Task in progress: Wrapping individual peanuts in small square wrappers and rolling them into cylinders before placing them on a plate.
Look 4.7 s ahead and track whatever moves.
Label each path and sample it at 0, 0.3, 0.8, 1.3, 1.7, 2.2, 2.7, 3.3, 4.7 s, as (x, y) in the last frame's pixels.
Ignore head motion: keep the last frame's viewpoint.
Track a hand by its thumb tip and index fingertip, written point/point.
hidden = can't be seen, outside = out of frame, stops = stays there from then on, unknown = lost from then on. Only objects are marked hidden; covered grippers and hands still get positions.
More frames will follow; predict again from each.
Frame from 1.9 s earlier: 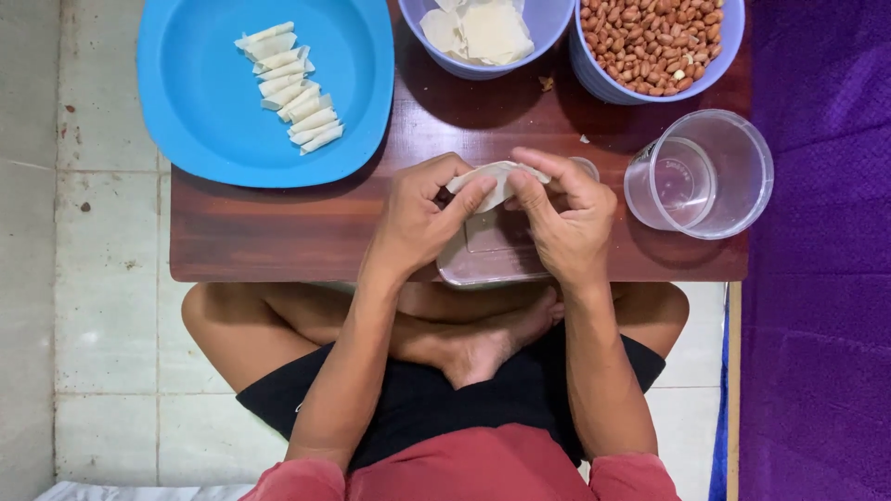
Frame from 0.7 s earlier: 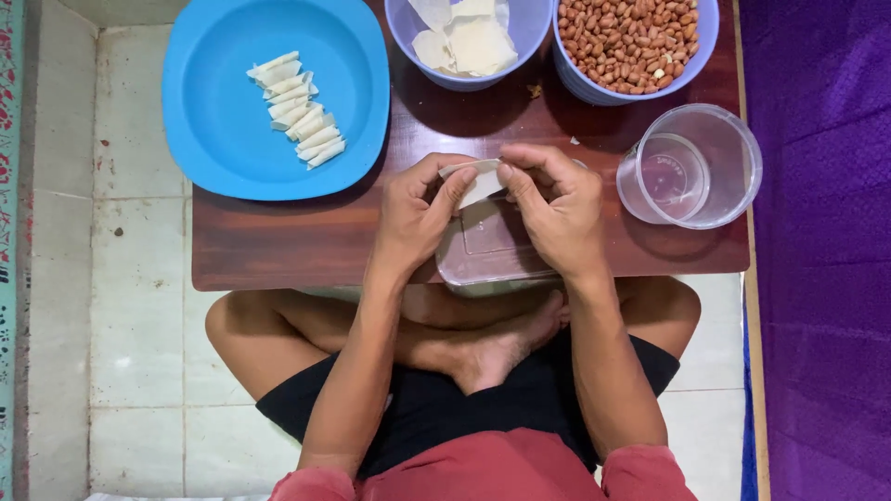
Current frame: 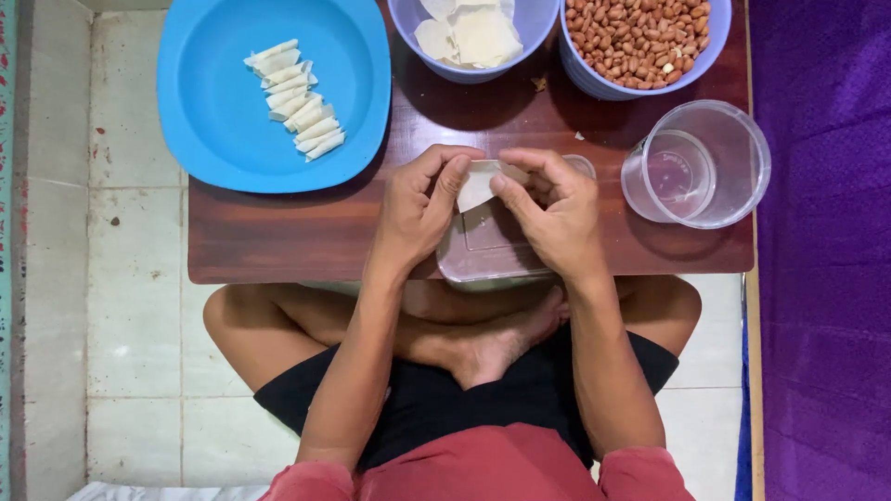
small white pastry wrapper: (479, 182) (477, 190) (489, 205) (482, 194) (476, 175) (478, 173) (477, 169) (494, 153) (501, 165)
left hand: (464, 157)/(487, 155) (468, 162)/(486, 162) (476, 226)/(489, 208) (478, 219)/(484, 198) (474, 200)/(472, 176) (473, 199)/(471, 173) (461, 171)/(469, 154) (466, 161)/(473, 147) (500, 164)/(494, 133)
right hand: (496, 184)/(505, 156) (493, 178)/(484, 163) (497, 216)/(487, 211) (484, 215)/(478, 212) (475, 202)/(472, 189) (477, 202)/(471, 187) (492, 192)/(498, 165) (499, 170)/(528, 120) (513, 157)/(515, 128)

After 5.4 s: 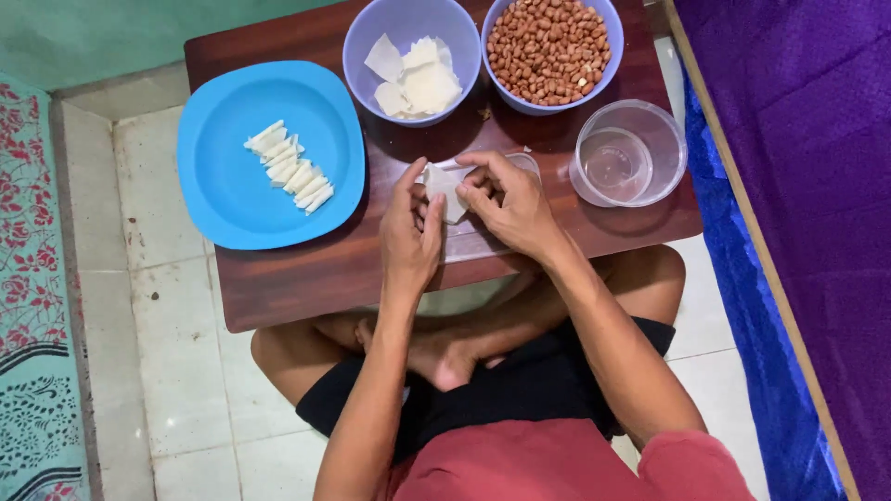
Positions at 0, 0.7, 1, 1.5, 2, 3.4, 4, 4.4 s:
small white pastry wrapper: (447, 191) (457, 191) (473, 183) (463, 214) (458, 206) (467, 207) stops
left hand: (440, 198)/(423, 160) (474, 211)/(461, 186) (461, 204)/(428, 153) (457, 206)/(430, 155) (463, 202)/(451, 176) (455, 199)/(452, 210) (427, 187)/(448, 204) (421, 185)/(442, 198)
right hand: (464, 189)/(459, 161) (474, 197)/(468, 193) (484, 192)/(478, 184) (484, 207)/(475, 207) (477, 203)/(470, 199) (473, 200)/(473, 193) (489, 189)/(485, 194) (492, 188)/(488, 190)

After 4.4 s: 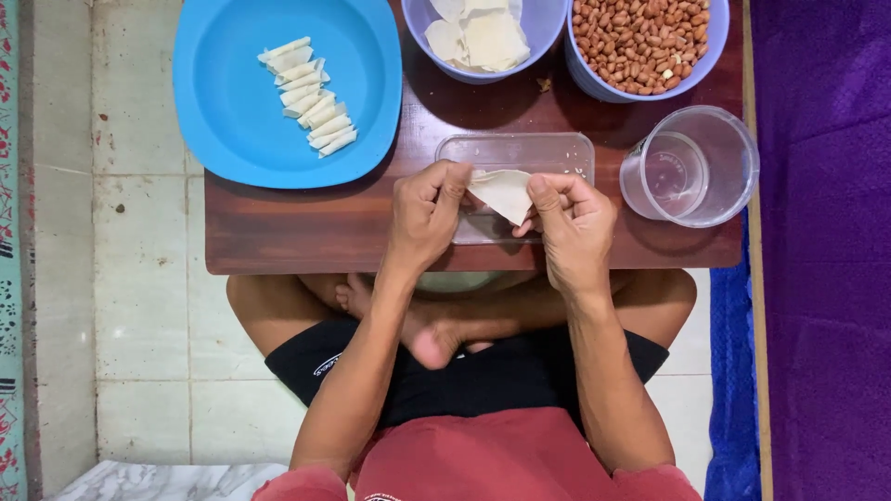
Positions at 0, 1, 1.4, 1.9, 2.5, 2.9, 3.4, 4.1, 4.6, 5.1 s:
small white pastry wrapper: (504, 193) (508, 184) (522, 207) (522, 207) (522, 207) (522, 207) (509, 177) (505, 174) stops
left hand: (463, 165)/(482, 183) (492, 180)/(496, 174) (555, 134)/(572, 109) (563, 91)/(565, 12) (577, 97)/(583, 24) (522, 172)/(527, 159) (500, 216)/(498, 208) (496, 209)/(496, 201) (503, 202)/(493, 206) (502, 204)/(499, 196)
right hand: (537, 178)/(529, 179) (533, 203)/(525, 194) (626, 144)/(612, 132) (605, 88)/(593, 70) (608, 104)/(599, 83) (569, 178)/(567, 160) (512, 204)/(506, 200) (507, 203)/(504, 198) stops

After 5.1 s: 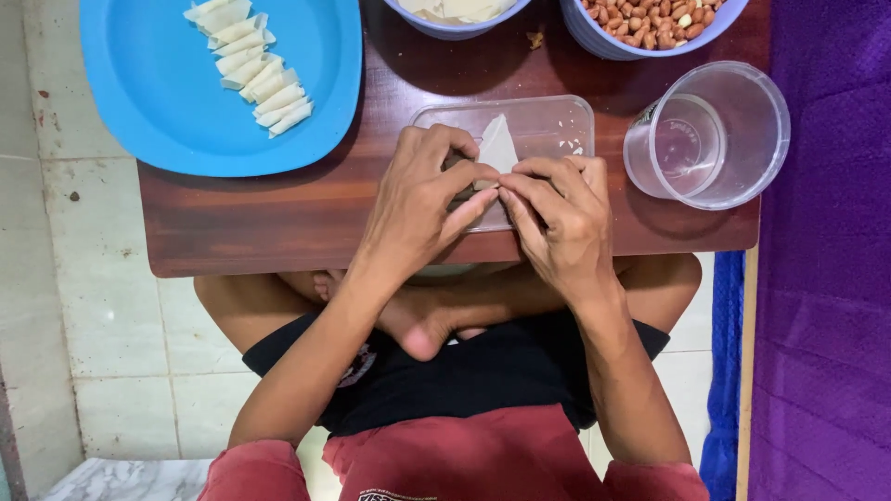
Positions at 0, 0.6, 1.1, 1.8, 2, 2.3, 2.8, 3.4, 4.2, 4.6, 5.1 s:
left hand: (499, 188)/(494, 178) (494, 184)/(479, 179) (495, 179)/(483, 182) (491, 175)/(496, 166) (489, 178)/(495, 177) (498, 186)/(495, 181) (497, 177)/(487, 176) (501, 182)/(490, 176) (500, 176)/(494, 165) (506, 195)/(493, 116) (481, 173)/(479, 170)
right hand: (501, 184)/(498, 179) (503, 179)/(504, 178) (500, 178)/(503, 177) (501, 176)/(500, 174) (502, 175)/(501, 176) (504, 178)/(503, 177) (501, 176)/(505, 174) (506, 176)/(511, 177) (502, 170)/(505, 168) (509, 167)/(503, 162) (493, 173)/(488, 175)

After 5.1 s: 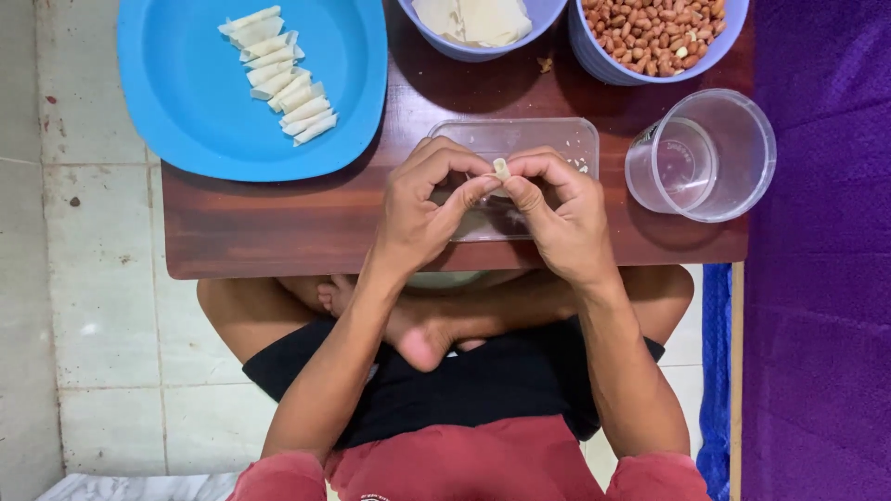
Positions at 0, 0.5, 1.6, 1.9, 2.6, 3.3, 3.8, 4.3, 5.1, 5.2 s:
small white pastry wrapper: (501, 171) (497, 185) (486, 199) (504, 200) (482, 174) (477, 167) (609, 194) (611, 188) (616, 210) (616, 208)
left hand: (497, 178)/(494, 176) (497, 191)/(492, 186) (505, 216)/(498, 194) (502, 205)/(508, 185) (491, 181)/(481, 174) (482, 170)/(471, 164) (606, 198)/(590, 197) (609, 193)/(593, 190) (615, 205)/(600, 203) (612, 204)/(599, 202)
right hand: (506, 179)/(501, 181) (501, 193)/(497, 189) (498, 203)/(486, 227) (514, 187)/(510, 219) (498, 183)/(495, 176) (529, 167)/(514, 142) (708, 165)/(704, 173) (705, 176)/(684, 175) (630, 213)/(639, 217) (627, 217)/(637, 216)

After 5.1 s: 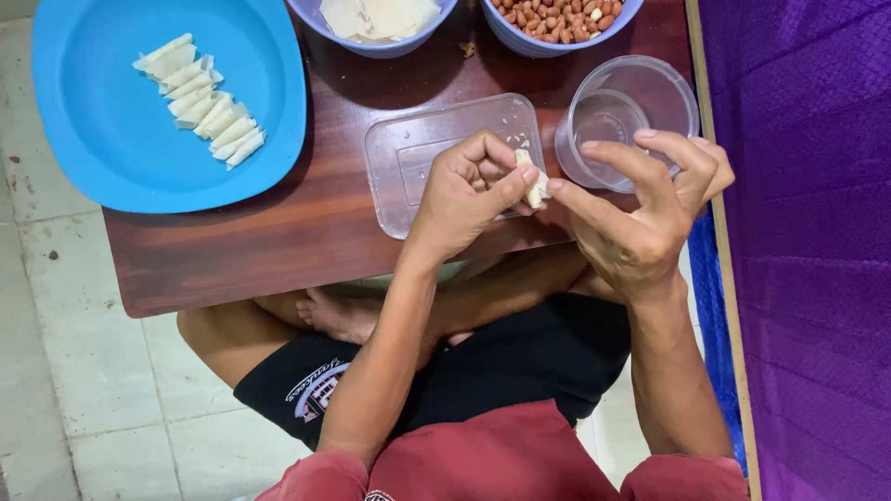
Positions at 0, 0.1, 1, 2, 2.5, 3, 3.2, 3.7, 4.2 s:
small white pastry wrapper: (532, 181) (531, 179) (524, 172) (522, 168) (507, 160) (505, 158) (503, 157) (519, 178) (522, 183)
left hand: (529, 177)/(518, 177) (526, 176)/(516, 176) (519, 172)/(506, 169) (525, 181)/(515, 171) (517, 164)/(506, 159) (515, 163)/(507, 161) (514, 162)/(504, 162) (535, 185)/(538, 162) (537, 190)/(539, 168)
right hand: (547, 181)/(551, 183) (544, 186)/(549, 183) (554, 187)/(547, 180) (540, 193)/(544, 188) (516, 192)/(519, 178) (515, 185)/(517, 175) (512, 182)/(514, 172) (535, 183)/(539, 179) (539, 191)/(542, 181)

